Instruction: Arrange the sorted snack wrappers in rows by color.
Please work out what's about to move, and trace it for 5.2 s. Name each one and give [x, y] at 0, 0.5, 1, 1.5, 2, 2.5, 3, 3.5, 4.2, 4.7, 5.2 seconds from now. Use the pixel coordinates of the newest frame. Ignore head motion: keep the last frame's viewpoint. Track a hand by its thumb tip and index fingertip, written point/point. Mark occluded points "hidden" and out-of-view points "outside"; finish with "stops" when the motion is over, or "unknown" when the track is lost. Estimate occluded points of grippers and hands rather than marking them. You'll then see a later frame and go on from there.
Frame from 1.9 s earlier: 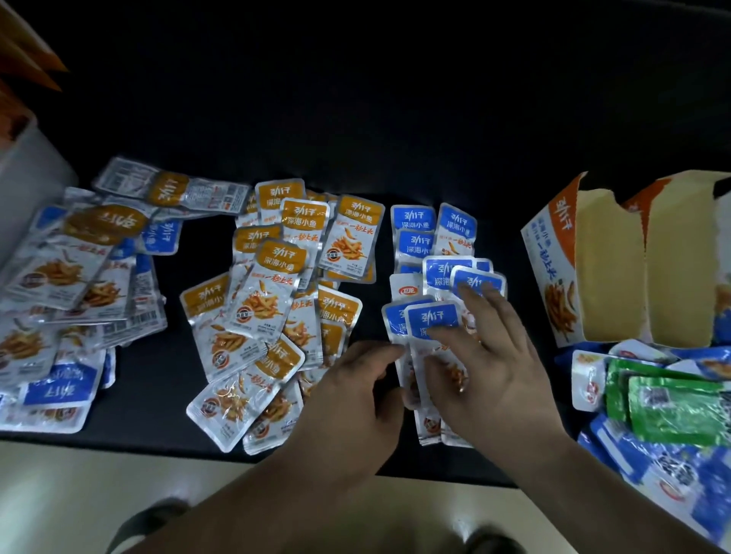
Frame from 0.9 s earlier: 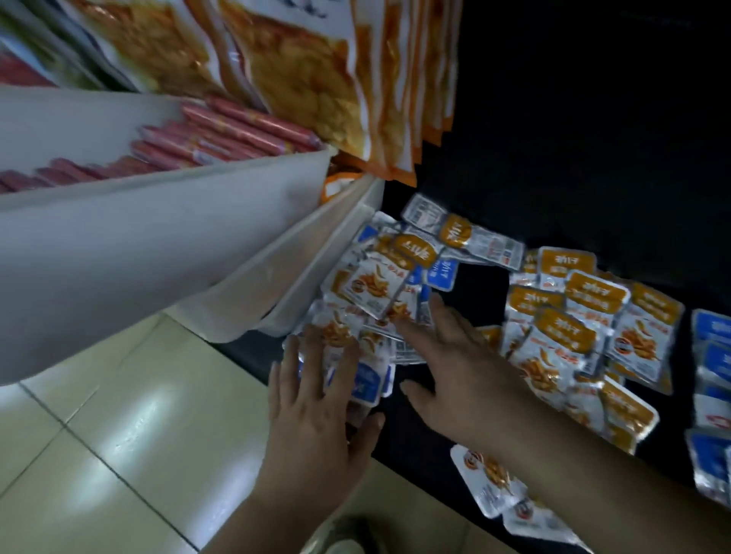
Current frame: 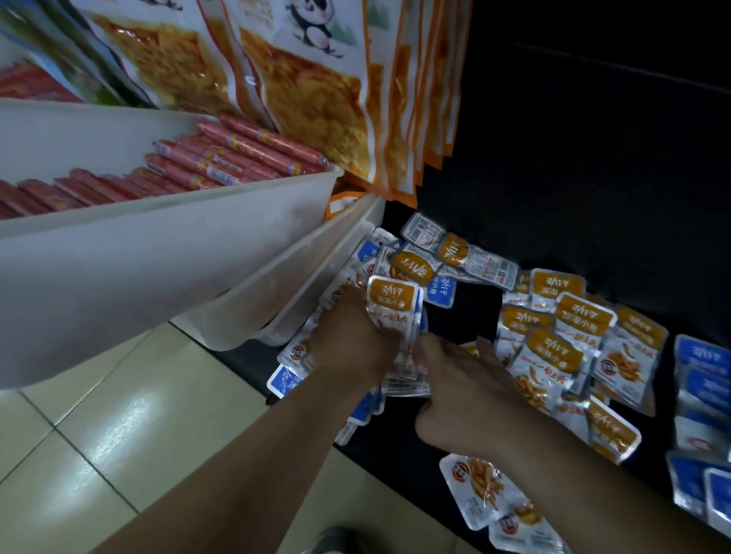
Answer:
orange-topped snack packet: [392, 314] [379, 306] [433, 343] [556, 354] [557, 347] stops
blue-topped snack packet: [416, 314] [422, 312] [510, 384] [725, 450] outside outside outside stops
blue-topped snack packet: [426, 347] [426, 347] [426, 347] [426, 347] [426, 347] [426, 347] [426, 347] [390, 358] [391, 358] [409, 320] [500, 318]
orange-topped snack packet: hidden hidden [357, 344] [357, 344] [357, 344] [357, 344] [357, 344] [351, 343] [353, 342] [384, 320] [591, 365]
left hand: [400, 324]/[383, 311] [398, 315]/[389, 294] [459, 348]/[449, 336] [561, 349]/[568, 338] [570, 367]/[580, 354] [582, 395]/[594, 386] [414, 396]/[388, 334] [350, 404]/[336, 364] [364, 359]/[359, 353] [395, 343]/[395, 321] [507, 398]/[500, 353]
right hand: [429, 415]/[419, 364] [430, 370]/[436, 345] [504, 373]/[532, 361] [705, 429]/outside outside outside [472, 376]/[457, 341] [394, 383]/[387, 335] [417, 417]/[386, 347] [411, 347]/[407, 311] [543, 390]/[545, 349]

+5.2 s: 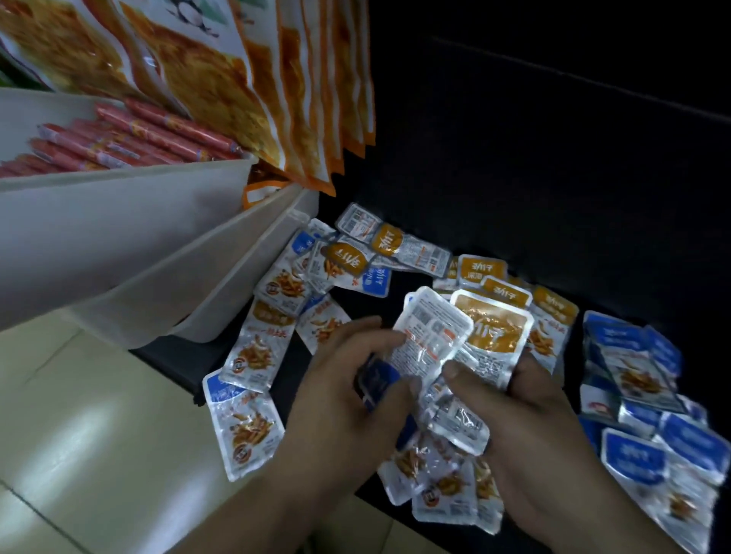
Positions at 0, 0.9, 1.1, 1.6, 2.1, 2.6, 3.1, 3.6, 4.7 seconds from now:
blue-topped snack packet: [413, 302] [616, 357] [617, 360] [706, 369] outside outside hidden hidden outside
orange-topped snack packet: [489, 340] [682, 396] [679, 406] outside outside outside outside outside [669, 410]
blue-topped snack packet: [394, 400] [478, 335] [495, 372] [561, 418] [648, 413] outside hidden hidden hidden
blue-topped snack packet: [423, 345] [575, 429] [570, 432] [620, 434] outside [726, 464] [641, 398] [636, 397] [599, 353]
left hand: [414, 377]/[409, 334] [452, 357]/[476, 311] [472, 350]/[480, 318] [579, 365]/[560, 361] [638, 361]/[635, 352] outside [674, 410]/[673, 384] [688, 393]/outside [699, 466]/[716, 468]
right hand: [447, 367]/[451, 329] [629, 404]/[645, 375] [622, 409]/[640, 383] [704, 419]/[727, 395] outside outside outside outside [698, 513]/[727, 468]

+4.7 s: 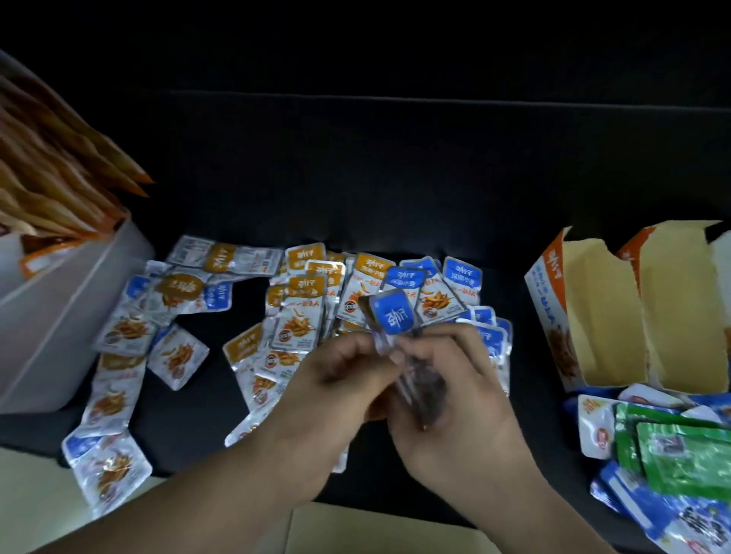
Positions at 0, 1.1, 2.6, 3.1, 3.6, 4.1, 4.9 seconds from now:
blue-topped snack packet: [405, 348] [390, 374] [407, 405] [412, 416] [424, 410] [436, 395] hidden
orange-topped snack packet: [375, 326] [288, 329] [271, 341] stops
blue-topped snack packet: [400, 288] [400, 288] [411, 300] [404, 307] [402, 306] [402, 301] [393, 293]
left hand: [396, 358]/[410, 356] [278, 321]/[267, 312] [364, 340]/[379, 308] [388, 400]/[404, 366] [421, 398]/[425, 323] [429, 382]/[437, 313] [306, 387]/[318, 355]
right hand: [401, 393]/[402, 353] [390, 352]/[402, 368] [399, 348]/[408, 305] [412, 346]/[414, 315] [437, 373]/[476, 314] [442, 382]/[475, 317] [350, 353]/[355, 324]

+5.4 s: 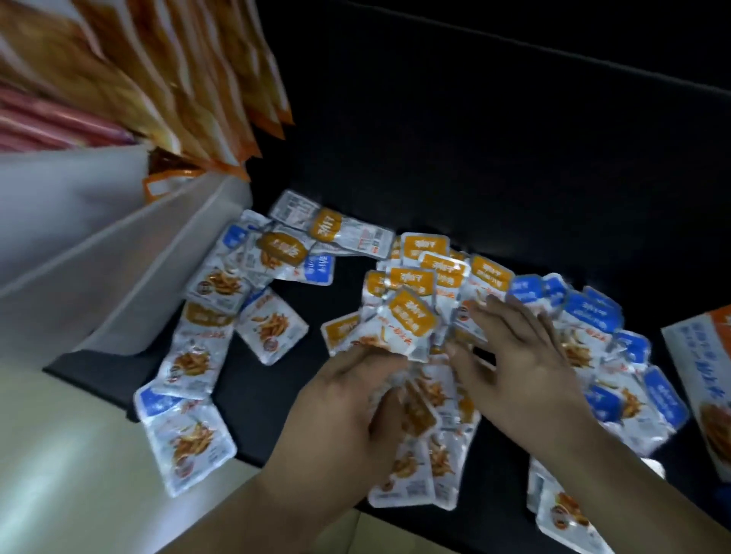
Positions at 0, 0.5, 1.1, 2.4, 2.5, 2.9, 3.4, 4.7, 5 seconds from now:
blue-topped snack packet: [185, 436] [197, 429] [197, 446] [506, 424] [548, 456] [552, 460] [536, 463] hidden hidden
blue-topped snack packet: [271, 326] [271, 326] [285, 374] [550, 413] [583, 420] [615, 436] [589, 419] hidden hidden
orange-topped snack packet: [195, 350] [195, 350] [195, 350] [195, 350] [195, 350] [195, 350] [195, 350] [347, 353] [394, 318]
bunch of blue-topped snack packets: [223, 272] [223, 272] [223, 272] [223, 272] [223, 272] [223, 272] [223, 272] [223, 272] [233, 242]
left hand: [399, 391]/[416, 354] [167, 429]/[116, 442] [173, 450]/[176, 425] [489, 426]/[488, 397] [485, 427]/[487, 404] [491, 442]/[502, 415] [450, 450]/[468, 440] [295, 357]/[297, 352] [287, 303]/[280, 231]
right hand: [455, 348]/[468, 314] [241, 385]/[243, 321] [264, 393]/[270, 362] [510, 414]/[531, 408] [558, 439]/[593, 442] [579, 460]/[645, 419] [556, 492]/[560, 430] [331, 358]/[328, 361] [382, 315]/[406, 358]

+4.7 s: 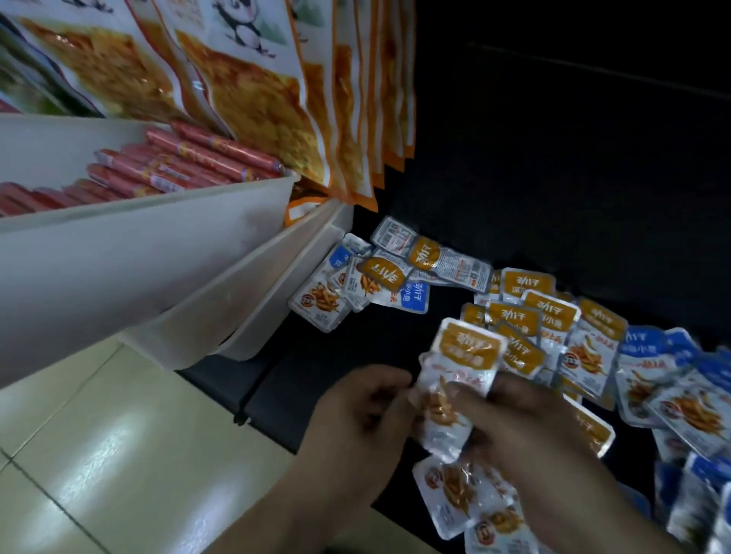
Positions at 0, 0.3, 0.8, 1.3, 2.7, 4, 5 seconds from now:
orange-topped snack packet: [453, 388] [502, 358] [488, 360] [470, 363] hidden hidden hidden
blue-topped snack packet: hidden hidden hidden hidden [483, 382] outside hidden
orange-topped snack packet: hidden hidden hidden hidden [631, 401] [546, 340] [546, 340]
bunch of blue-topped snack packets: [394, 291] [399, 292] [396, 353] [403, 343] [373, 347] [373, 347] [368, 337]
bunch of blue-topped snack packets: [323, 289] [339, 263] [338, 331] [337, 408] [320, 384] [320, 384] [335, 385]
face-down orange snack packet: [405, 243] [405, 243] [395, 298] [400, 294] [409, 302] stops
face-down orange snack packet: [463, 270] [463, 270] [457, 291] [432, 280] [398, 261] stops
left hand: [409, 386]/[411, 381] [385, 327]/[385, 257] [371, 402]/[357, 344] [403, 341]/[403, 293] [481, 385]/[495, 390] [638, 491]/[658, 485] [348, 365]/[332, 353]
right hand: [446, 393]/[442, 395] [494, 354]/[522, 404] [499, 378]/[489, 354] [486, 384]/[467, 351] [642, 404]/[670, 378] outside [376, 386]/[368, 328]

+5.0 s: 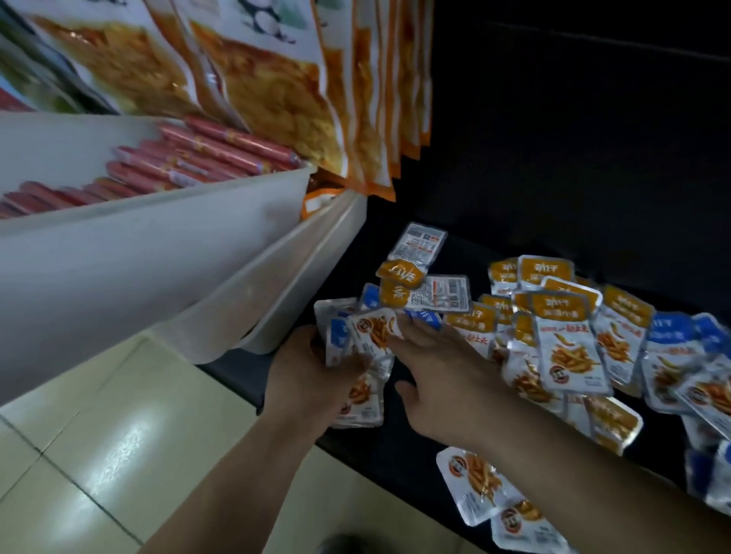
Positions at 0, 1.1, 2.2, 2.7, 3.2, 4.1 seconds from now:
bunch of blue-topped snack packets: [386, 329] [588, 413] [604, 345] outside outside outside
bunch of blue-topped snack packets: [354, 377] [516, 495] [486, 428] [682, 502] outside [565, 352]
orange-topped snack packet: [335, 312] [479, 363] [434, 331] [626, 375] [652, 381] [490, 352]
left hand: [367, 357]/[351, 345] [523, 457]/[501, 384] [481, 379]/[465, 357] [688, 451]/[681, 416] outside/[713, 415] [503, 381]/[491, 351]
right hand: [396, 377]/[386, 319] [587, 432]/[586, 392] [601, 356]/[618, 326] outside outside [567, 324]/[597, 339]

